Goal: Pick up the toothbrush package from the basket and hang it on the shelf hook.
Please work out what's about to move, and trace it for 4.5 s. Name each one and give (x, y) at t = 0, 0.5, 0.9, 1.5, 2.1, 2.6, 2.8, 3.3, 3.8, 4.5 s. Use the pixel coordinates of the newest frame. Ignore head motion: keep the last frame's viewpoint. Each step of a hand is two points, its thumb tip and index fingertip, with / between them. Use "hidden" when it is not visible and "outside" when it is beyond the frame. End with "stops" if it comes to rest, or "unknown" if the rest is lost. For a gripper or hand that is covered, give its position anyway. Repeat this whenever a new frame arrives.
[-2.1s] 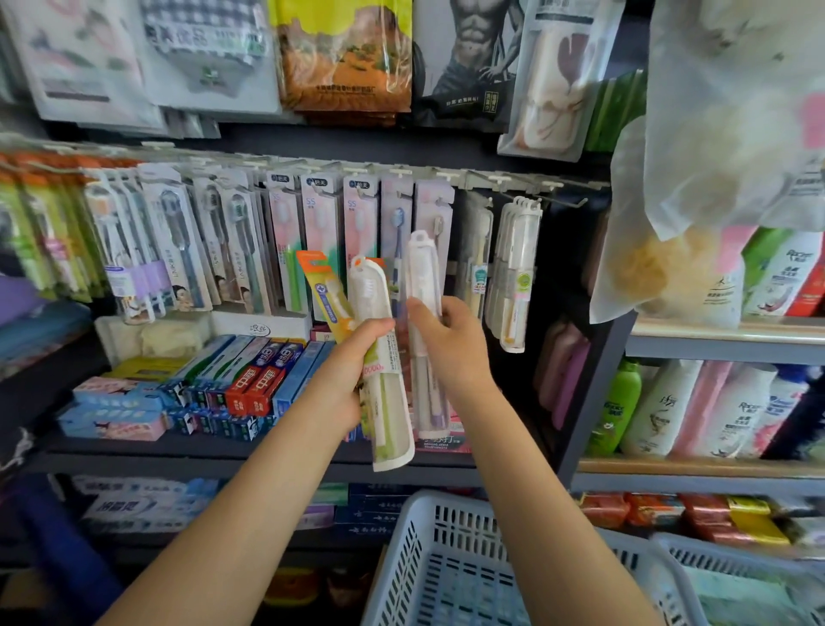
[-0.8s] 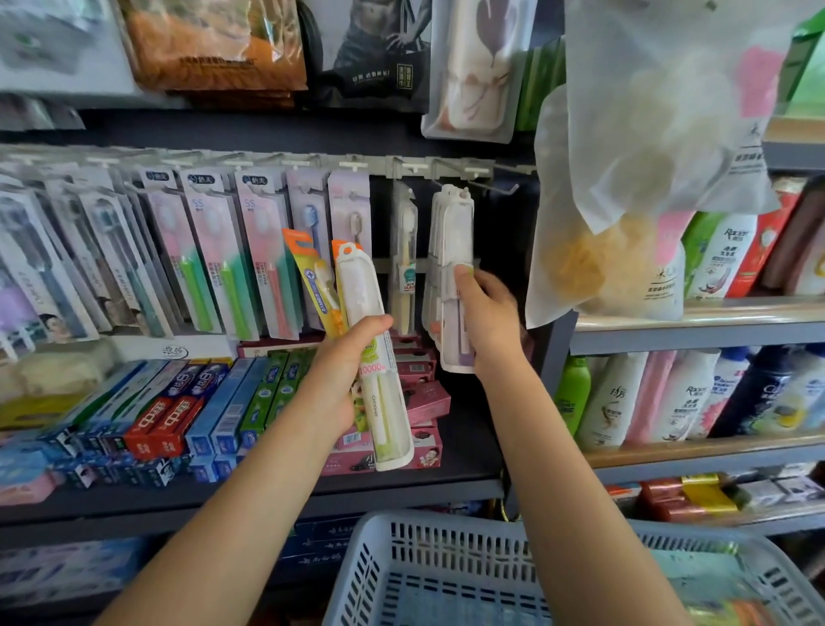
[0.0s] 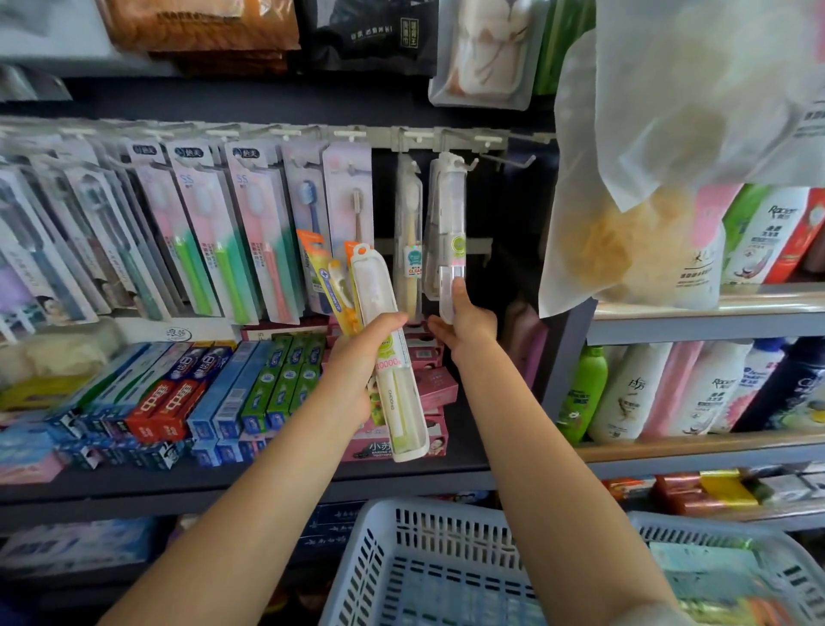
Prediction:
green toothbrush in clear case: (389, 355) (393, 364) (361, 375) (371, 388) (467, 251) (477, 256) (478, 261) (468, 261) (457, 242) (451, 248)
yellow pack with orange toothbrush: (353, 258) (362, 263) (324, 271) (326, 360) (340, 354) (362, 342) (366, 338) (380, 349) (370, 348) (310, 368)
yellow pack with orange toothbrush: (335, 297) (343, 297) (310, 298) (296, 325) (307, 311) (323, 300) (329, 298) (346, 317) (338, 315) (253, 352)
left hand: (409, 314)/(400, 313) (414, 324)/(401, 315) (376, 308)/(367, 316) (380, 345)/(371, 355) (380, 331)/(380, 349) (394, 315)/(394, 337) (401, 313)/(400, 334) (407, 328)/(408, 345) (393, 327)/(393, 342) (303, 346)/(308, 353)
right hand: (452, 279)/(452, 301) (443, 300)/(443, 319) (362, 375)/(359, 370) (386, 425)/(385, 417) (474, 281)/(464, 295) (482, 284)/(475, 298) (482, 290)/(474, 304) (468, 333)/(457, 345) (451, 302)/(446, 324) (311, 414)/(310, 414)

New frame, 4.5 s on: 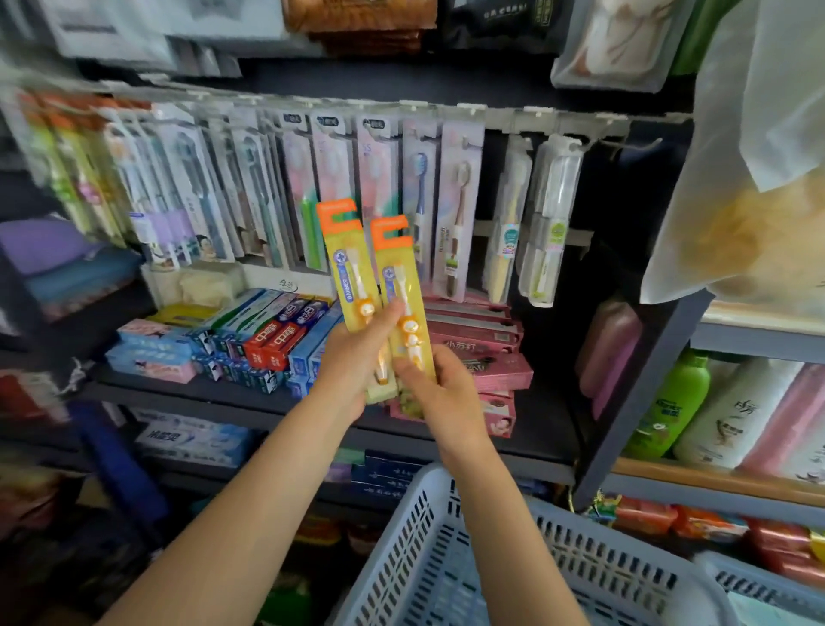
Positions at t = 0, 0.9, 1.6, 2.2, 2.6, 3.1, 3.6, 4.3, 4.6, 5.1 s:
yellow pack with orange toothbrush: (406, 316) outside (36, 176) (64, 172) (73, 169) (72, 162) (72, 162) hidden hidden hidden
yellow pack with orange toothbrush: (358, 297) outside outside outside outside outside (13, 165) (60, 167) (56, 166) hidden
left hand: (400, 299)/(403, 307) outside outside outside/(16, 236) outside/(11, 233) (36, 247)/(45, 242) outside (7, 225)/outside (8, 230)/outside (90, 471)/(99, 443)
right hand: (398, 359)/(397, 361) outside (71, 216)/(70, 211) (98, 220)/(101, 234) (98, 222)/(84, 232) (100, 263)/(91, 280) (71, 229)/(69, 227) (94, 222)/(93, 232) (113, 248)/(105, 268) (128, 492)/(138, 494)

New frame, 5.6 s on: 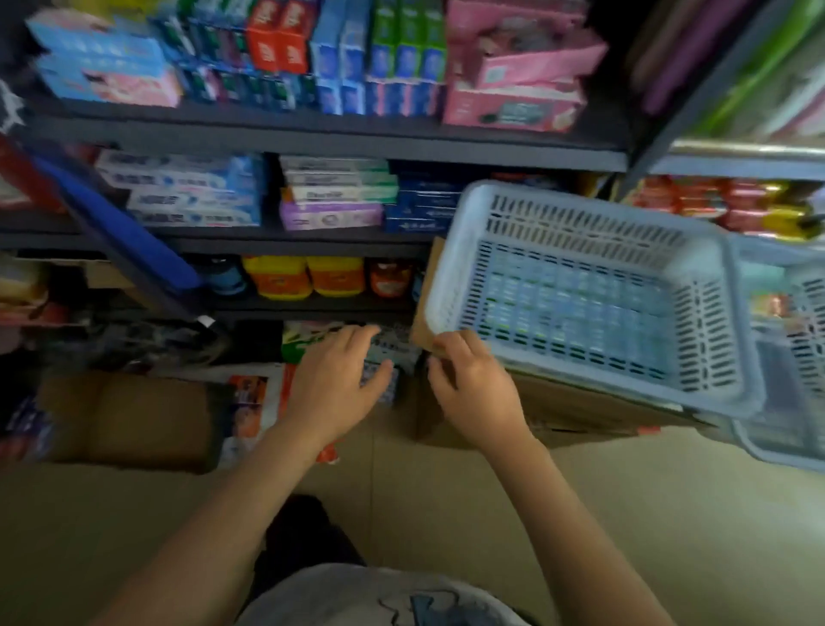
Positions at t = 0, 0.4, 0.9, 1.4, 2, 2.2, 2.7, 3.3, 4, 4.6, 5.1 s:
yellow pack with blue toothbrush: hidden (741, 300) (741, 300) (741, 300) (715, 326) (727, 341) outside outside outside (500, 570) outside
orange toothbrush in clear case: hidden hidden hidden hidden hidden hidden (797, 286) outside outside outside outside
pink toothbrush in clear tube: hidden hidden (793, 328) (793, 328) (793, 328) (777, 318) outside outside outside outside outside
left hand: (389, 359)/(374, 332) (816, 466)/(772, 417) (822, 358)/(784, 326) (755, 361)/(705, 339) (767, 361)/(702, 350) (776, 360)/(712, 347) (802, 336)/(796, 339) outside outside outside outside
right hand: (432, 361)/(434, 350) outside/(803, 459) outside (758, 324)/(747, 295) (741, 350)/(725, 318) (744, 358)/(726, 326) (823, 339)/(804, 334) outside outside (545, 538)/(519, 514) outside

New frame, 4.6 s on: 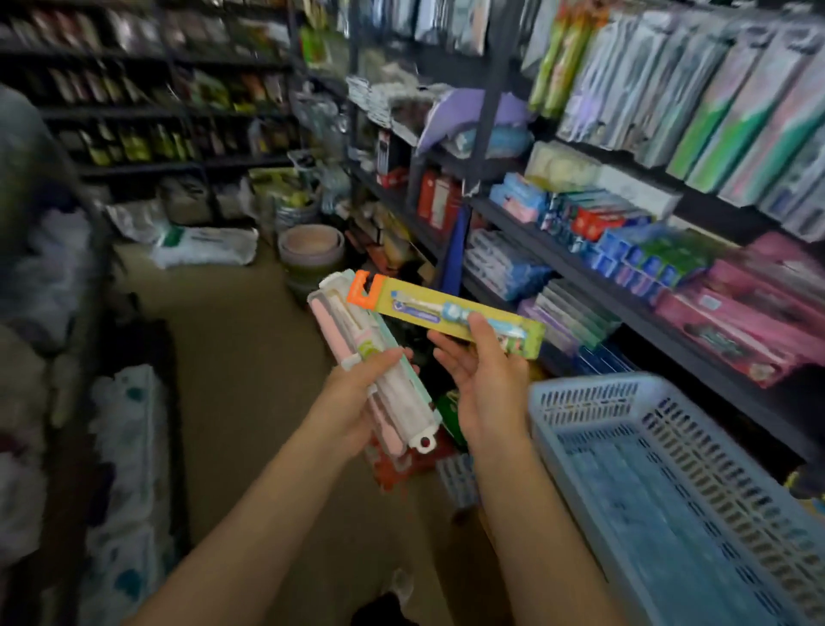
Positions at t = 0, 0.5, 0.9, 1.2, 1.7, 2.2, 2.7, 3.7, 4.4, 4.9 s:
yellow pack with blue toothbrush: (445, 314) (398, 187) (413, 146) (458, 106) (531, 66) (552, 52) (543, 52) stops
orange toothbrush in clear case: (382, 361) (389, 220) (400, 163) (436, 116) (488, 74) (501, 66) (491, 66) (503, 110) (513, 132) (518, 132)
teal-backed yellow pack with green toothbrush: (407, 365) (348, 152) (409, 93) (449, 94) (499, 55) (512, 51) (503, 51) (533, 57) (498, 134) (515, 115)
pink toothbrush in clear tube: (355, 374) (362, 196) (382, 128) (415, 95) (472, 63) (487, 58) (474, 56) (485, 84) (477, 113) (477, 119)
left hand: (401, 354)/(408, 353) (394, 188)/(393, 199) (414, 145)/(416, 146) (449, 106)/(452, 116) (498, 63)/(499, 67) (512, 63)/(510, 59) (499, 59)/(503, 62) (513, 103)/(519, 96) (521, 110)/(529, 109) (515, 113)/(520, 119)
right hand: (465, 320)/(465, 322) (413, 193)/(415, 205) (417, 147)/(416, 157) (456, 108)/(458, 117) (527, 59)/(531, 66) (548, 54)/(547, 67) (528, 68)/(520, 83) (514, 81)/(516, 88) (527, 107)/(534, 105) (535, 104)/(531, 114)

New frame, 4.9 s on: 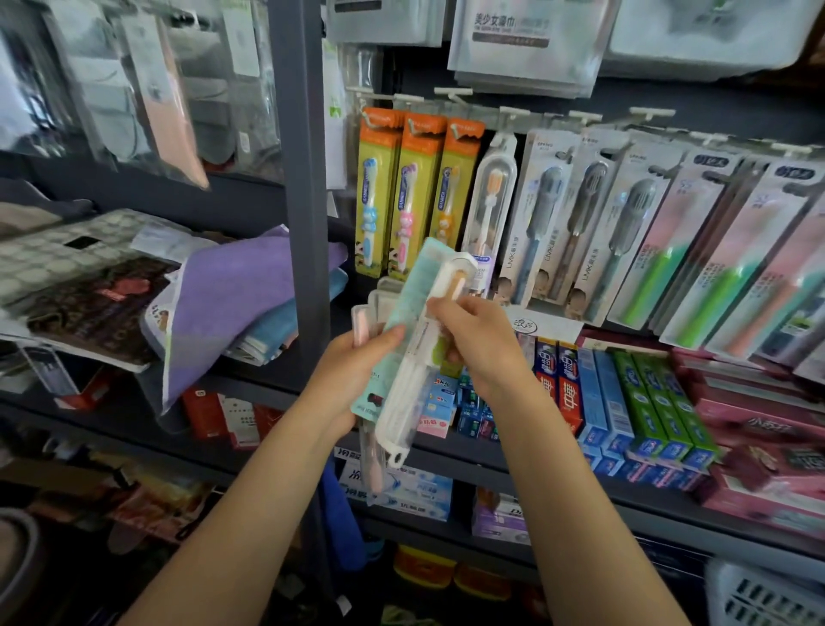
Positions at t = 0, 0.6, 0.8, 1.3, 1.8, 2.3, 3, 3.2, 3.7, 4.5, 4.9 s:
orange toothbrush in clear case: (424, 359) (478, 277) (435, 278) (445, 317) (614, 382) outside outside outside outside outside hidden
teal-backed yellow pack with green toothbrush: (401, 330) (395, 321) (415, 324) (407, 316) (563, 363) outside outside outside outside outside (633, 448)
pink toothbrush in clear tube: (367, 407) (411, 396) (420, 379) (401, 409) (533, 454) outside outside outside outside outside (576, 546)
left hand: (404, 331)/(412, 331) (422, 310)/(423, 308) (425, 289)/(429, 296) (437, 326)/(434, 315) (587, 385)/(586, 375) outside outside outside outside outside (608, 461)/(585, 425)
right hand: (432, 304)/(428, 317) (542, 273)/(528, 286) (496, 279)/(492, 291) (455, 345)/(440, 331) (618, 385)/(584, 402) outside outside outside outside outside (642, 473)/(631, 422)

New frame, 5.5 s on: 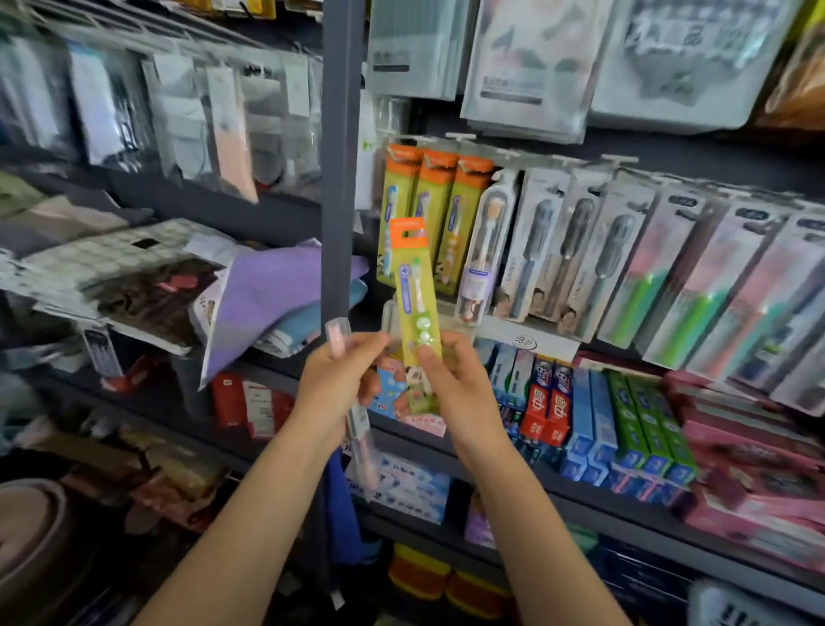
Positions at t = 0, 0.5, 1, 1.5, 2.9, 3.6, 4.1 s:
teal-backed yellow pack with green toothbrush: (418, 316) (459, 246) (466, 233) (464, 226) (464, 226) hidden hidden
pink toothbrush in clear tube: (353, 410) (363, 357) (393, 353) (382, 379) (519, 412) outside outside
left hand: (383, 336)/(388, 348) (386, 281)/(371, 314) (418, 276)/(398, 314) (395, 291)/(402, 311) (519, 422)/(522, 406) outside outside
right hand: (418, 345)/(417, 342) (468, 262)/(467, 262) (464, 263)/(448, 275) (441, 309)/(445, 324) (527, 433)/(520, 432) outside outside

